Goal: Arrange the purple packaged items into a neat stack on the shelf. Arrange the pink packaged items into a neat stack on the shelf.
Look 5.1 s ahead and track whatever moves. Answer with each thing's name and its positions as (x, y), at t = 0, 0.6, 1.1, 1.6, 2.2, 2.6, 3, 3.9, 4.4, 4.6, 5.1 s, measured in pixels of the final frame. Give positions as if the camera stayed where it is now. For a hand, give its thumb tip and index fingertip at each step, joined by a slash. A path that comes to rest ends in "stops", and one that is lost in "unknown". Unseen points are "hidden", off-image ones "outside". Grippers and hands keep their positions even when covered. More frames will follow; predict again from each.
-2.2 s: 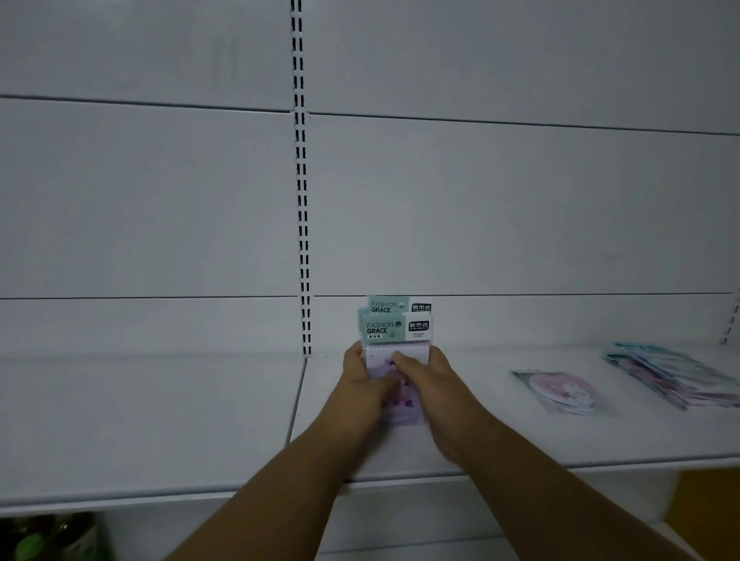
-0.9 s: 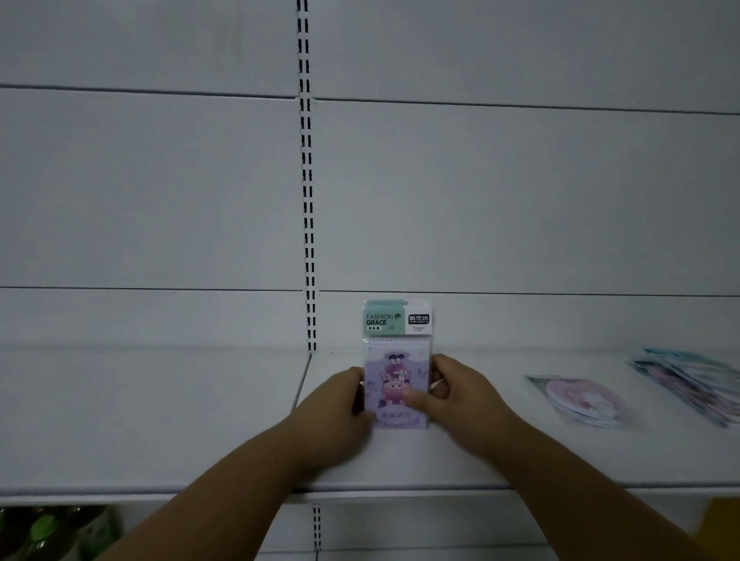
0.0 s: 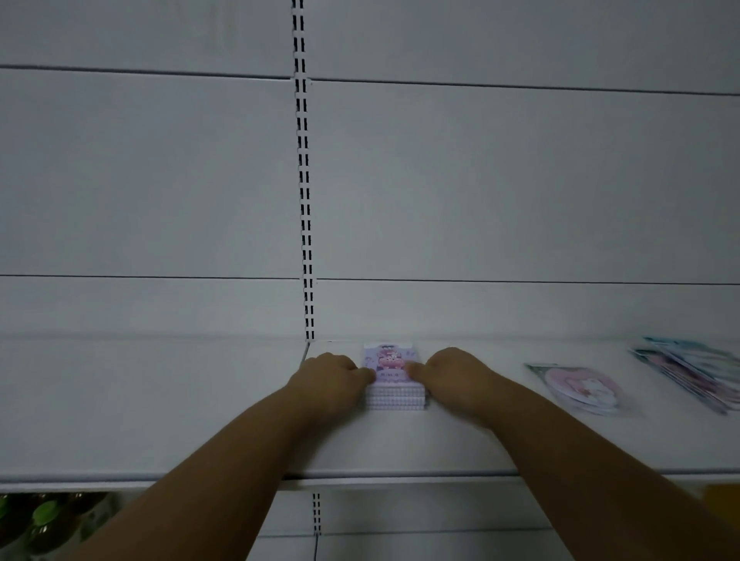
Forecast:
stack of pink heart-shaped packets: (580, 387) (580, 387) (580, 387) (580, 387) (580, 387) (580, 387) (580, 387) (585, 389) (526, 388) stops
left hand: (368, 367)/(354, 380) (363, 395)/(353, 405) (362, 399)/(353, 409) (369, 393)/(352, 404) (367, 400)/(354, 407) (367, 384)/(352, 396) (366, 385)/(354, 396) (583, 410)/(554, 381) (506, 398)/(506, 393) (507, 398)/(507, 393) (534, 401)/(533, 388)
right hand: (405, 355)/(424, 390) (416, 404)/(431, 411) (419, 410)/(435, 417) (421, 403)/(437, 410) (420, 410)/(437, 414) (425, 391)/(437, 400) (427, 394)/(442, 403) (620, 401)/(619, 392) (564, 400)/(565, 397) (577, 404)/(578, 403) (567, 408)/(550, 391)

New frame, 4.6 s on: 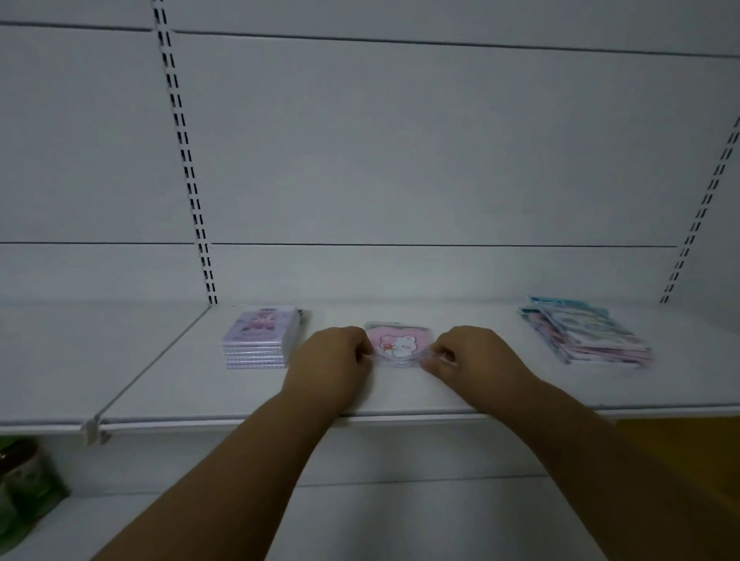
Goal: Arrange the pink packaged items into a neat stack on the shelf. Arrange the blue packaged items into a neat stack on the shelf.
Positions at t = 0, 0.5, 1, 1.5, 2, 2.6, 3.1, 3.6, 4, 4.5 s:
stack of blue cartoon packets: (586, 332) (586, 332) (586, 332) (586, 332) (586, 332) (566, 308) (552, 307) (551, 311) (536, 314) (529, 329)
left hand: (363, 350)/(368, 346) (383, 352)/(392, 342) (379, 348)/(388, 335) (384, 345)/(391, 329) (556, 317)/(528, 297) (570, 332)/(524, 289) (554, 322)/(539, 297) (537, 335)/(531, 312) (527, 328)/(518, 323) (520, 313)/(489, 332)
right hand: (423, 354)/(432, 354) (413, 357)/(406, 344) (414, 359)/(408, 342) (433, 349)/(430, 328) (606, 313)/(615, 313) (586, 294)/(595, 293) (579, 287)/(570, 280) (580, 315)/(573, 295) (559, 308)/(560, 321) (552, 301)/(579, 325)

